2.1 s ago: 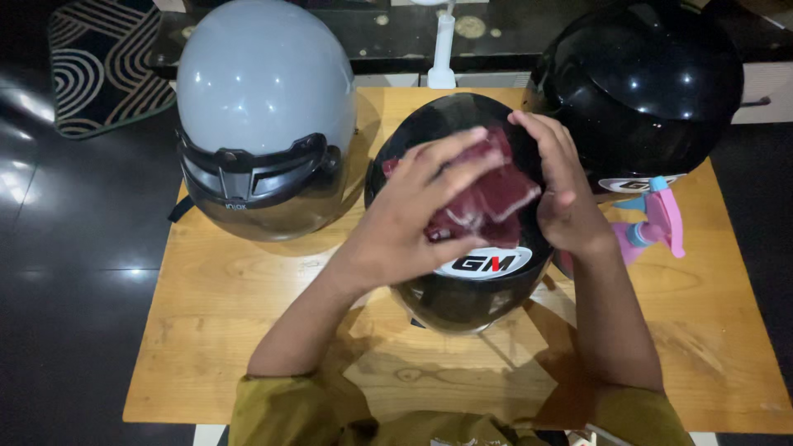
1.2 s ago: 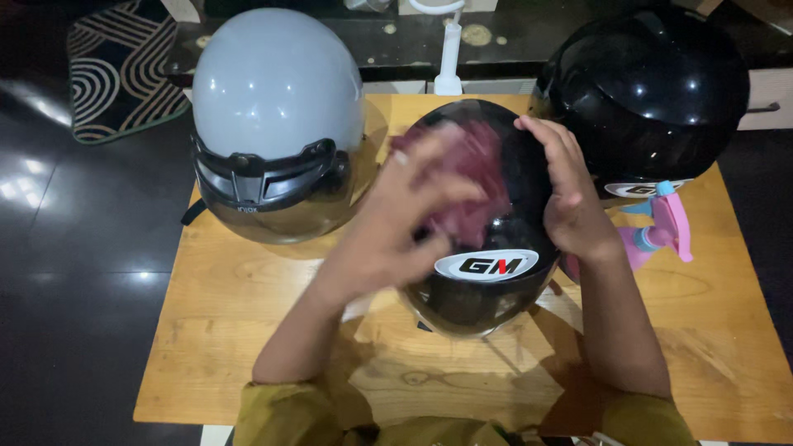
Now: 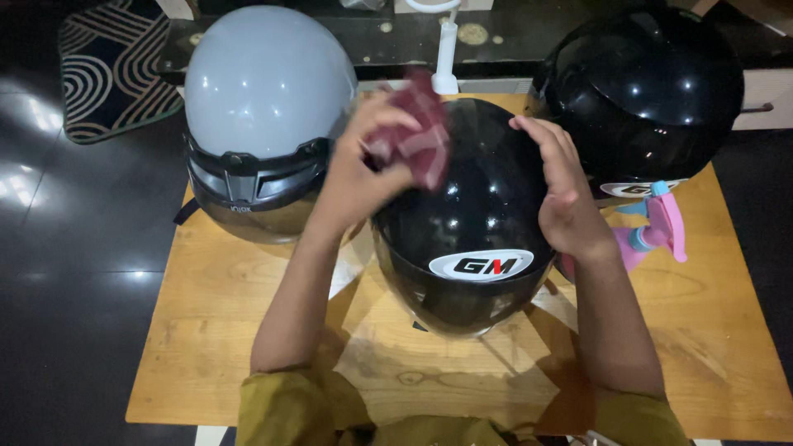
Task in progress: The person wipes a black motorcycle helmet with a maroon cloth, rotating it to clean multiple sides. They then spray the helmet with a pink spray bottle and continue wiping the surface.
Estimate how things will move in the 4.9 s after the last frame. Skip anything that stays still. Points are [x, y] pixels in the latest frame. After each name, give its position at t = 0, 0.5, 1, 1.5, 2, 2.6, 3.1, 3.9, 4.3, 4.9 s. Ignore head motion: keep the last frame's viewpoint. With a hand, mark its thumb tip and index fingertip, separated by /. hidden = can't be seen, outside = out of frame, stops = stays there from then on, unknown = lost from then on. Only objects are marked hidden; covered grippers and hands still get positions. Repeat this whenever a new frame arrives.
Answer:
maroon checked cloth: [415, 130] [410, 129] [420, 144] [414, 148] [442, 185] [458, 217] [460, 216] [434, 179] [447, 199] [471, 211]
left hand: [422, 177]/[415, 132] [420, 163]/[421, 104] [448, 191]/[427, 135] [440, 185]/[413, 148] [460, 227]/[432, 189] [472, 251]/[453, 218] [468, 241]/[479, 201] [449, 205]/[432, 170] [446, 217]/[434, 188] [470, 235]/[481, 215]

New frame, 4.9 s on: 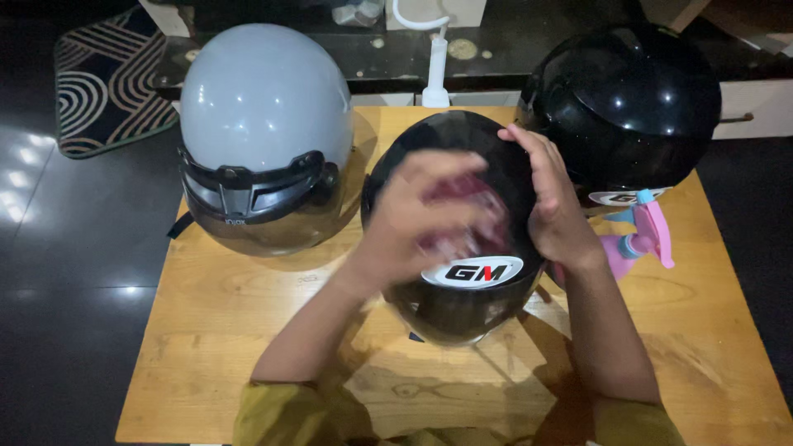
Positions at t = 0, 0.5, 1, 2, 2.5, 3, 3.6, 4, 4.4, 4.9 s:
maroon checked cloth: [465, 216] [428, 180] [419, 164] [409, 159] [424, 163] [451, 218] [457, 219] [478, 216] [443, 180] [465, 188]
left hand: [464, 239]/[474, 219] [429, 232]/[443, 173] [453, 208]/[437, 140] [447, 182]/[426, 138] [446, 199]/[435, 148] [478, 267]/[484, 214] [461, 242]/[466, 184] [458, 250]/[484, 184] [442, 220]/[462, 144] [467, 245]/[403, 123]
right hand: [550, 207]/[512, 125] [550, 202]/[516, 123] [550, 204]/[516, 121] [549, 196]/[518, 118] [547, 200]/[515, 118] [549, 200]/[516, 118] [548, 201]/[515, 120] [553, 205]/[515, 122] [552, 202]/[518, 121] [450, 284]/[466, 185]

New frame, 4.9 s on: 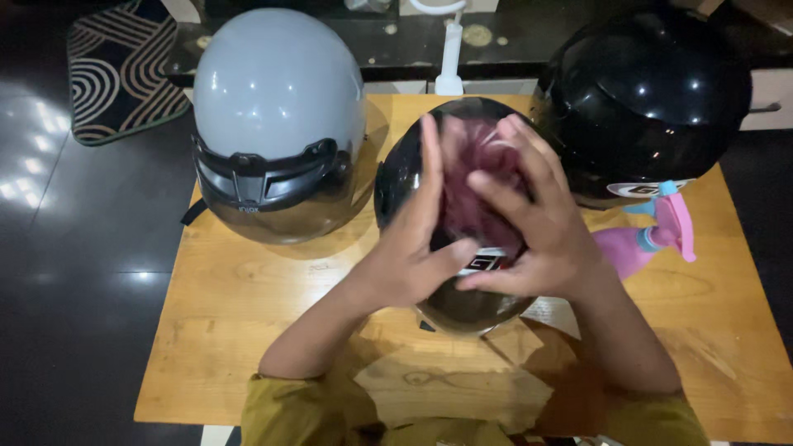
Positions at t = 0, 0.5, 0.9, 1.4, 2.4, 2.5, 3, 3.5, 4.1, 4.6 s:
maroon checked cloth: [481, 183] [547, 126] [554, 133] [552, 130] [545, 134] [519, 144] [522, 160] [524, 153] [536, 150] [545, 133]
left hand: [483, 242]/[417, 117] [468, 229]/[441, 117] [463, 243]/[434, 119] [466, 242]/[439, 121] [467, 241]/[460, 137] stops
right hand: [463, 281]/[482, 181] [521, 109]/[533, 94] [532, 169]/[544, 101] [522, 130]/[553, 78] [537, 137]/[539, 86] [525, 165]/[522, 93] [545, 195]/[512, 152] [532, 181]/[516, 183] [522, 162]/[555, 169] [531, 151]/[564, 69]

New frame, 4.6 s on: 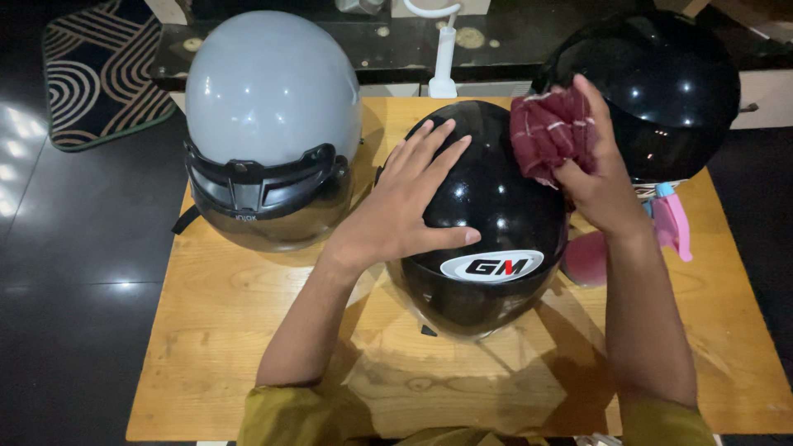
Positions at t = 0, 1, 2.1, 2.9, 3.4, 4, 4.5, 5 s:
maroon checked cloth: [550, 134] [548, 174] [573, 175] [553, 186] [571, 172] [548, 172] [567, 150] [571, 132]
right hand: [537, 152]/[569, 70] [524, 199]/[548, 162] [549, 174]/[570, 143] [537, 199]/[567, 132] [552, 178]/[570, 135] [549, 188]/[526, 161] [526, 187]/[555, 119] [550, 141]/[557, 118]

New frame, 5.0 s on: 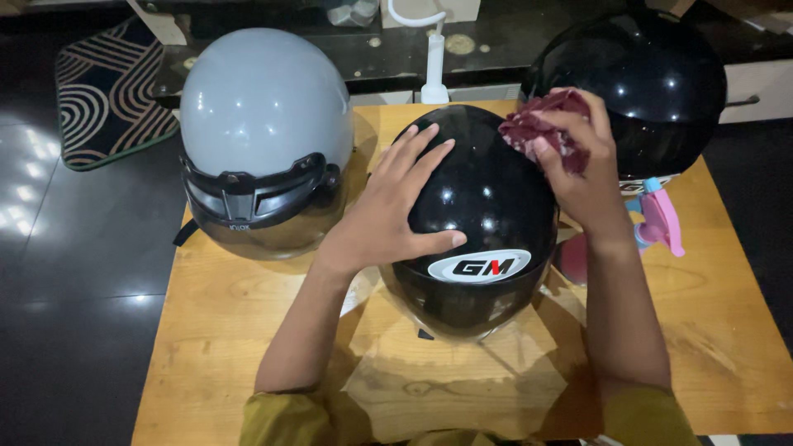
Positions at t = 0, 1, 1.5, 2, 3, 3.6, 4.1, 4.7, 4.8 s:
maroon checked cloth: [546, 128] [483, 92] [472, 86] [500, 174] [491, 207] [512, 178] [486, 186] [502, 185] [522, 149]
left hand: [459, 244]/[448, 145] [446, 247]/[391, 134] [440, 252]/[386, 140] [438, 252]/[385, 138] [432, 251]/[403, 138] [438, 252]/[407, 136] [438, 249]/[395, 136] [437, 251]/[408, 136] [437, 250]/[408, 136]
right hand: [528, 138]/[532, 114] [465, 105]/[469, 75] [455, 113]/[459, 82] [483, 195]/[483, 175] [488, 214]/[501, 168] [482, 198]/[530, 124] [483, 211]/[506, 161] [503, 196]/[500, 180] [526, 160]/[514, 140]

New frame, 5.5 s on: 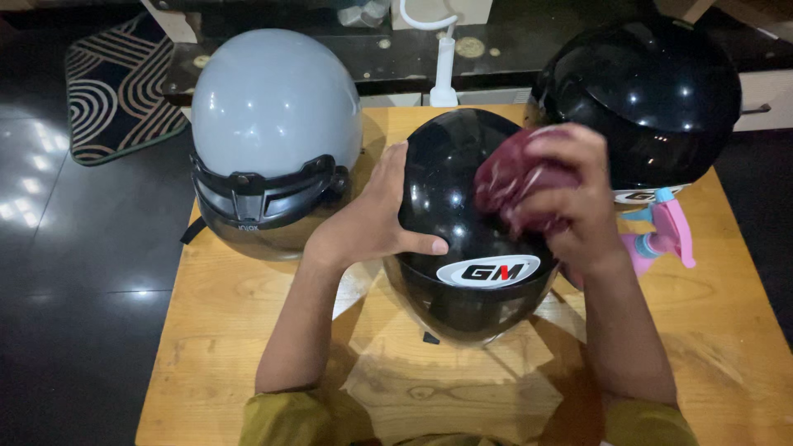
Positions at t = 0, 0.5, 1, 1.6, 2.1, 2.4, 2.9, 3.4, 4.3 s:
maroon checked cloth: [523, 180] [546, 173] [548, 158] [511, 173] [528, 167] [535, 152] [525, 171] [526, 187] [542, 167]
right hand: [518, 212]/[525, 213] [563, 189]/[587, 198] [539, 184]/[572, 132] [521, 208]/[517, 182] [494, 210]/[553, 194] [527, 187]/[554, 161] [547, 206]/[519, 187] [494, 230]/[526, 202] [532, 209]/[524, 204]

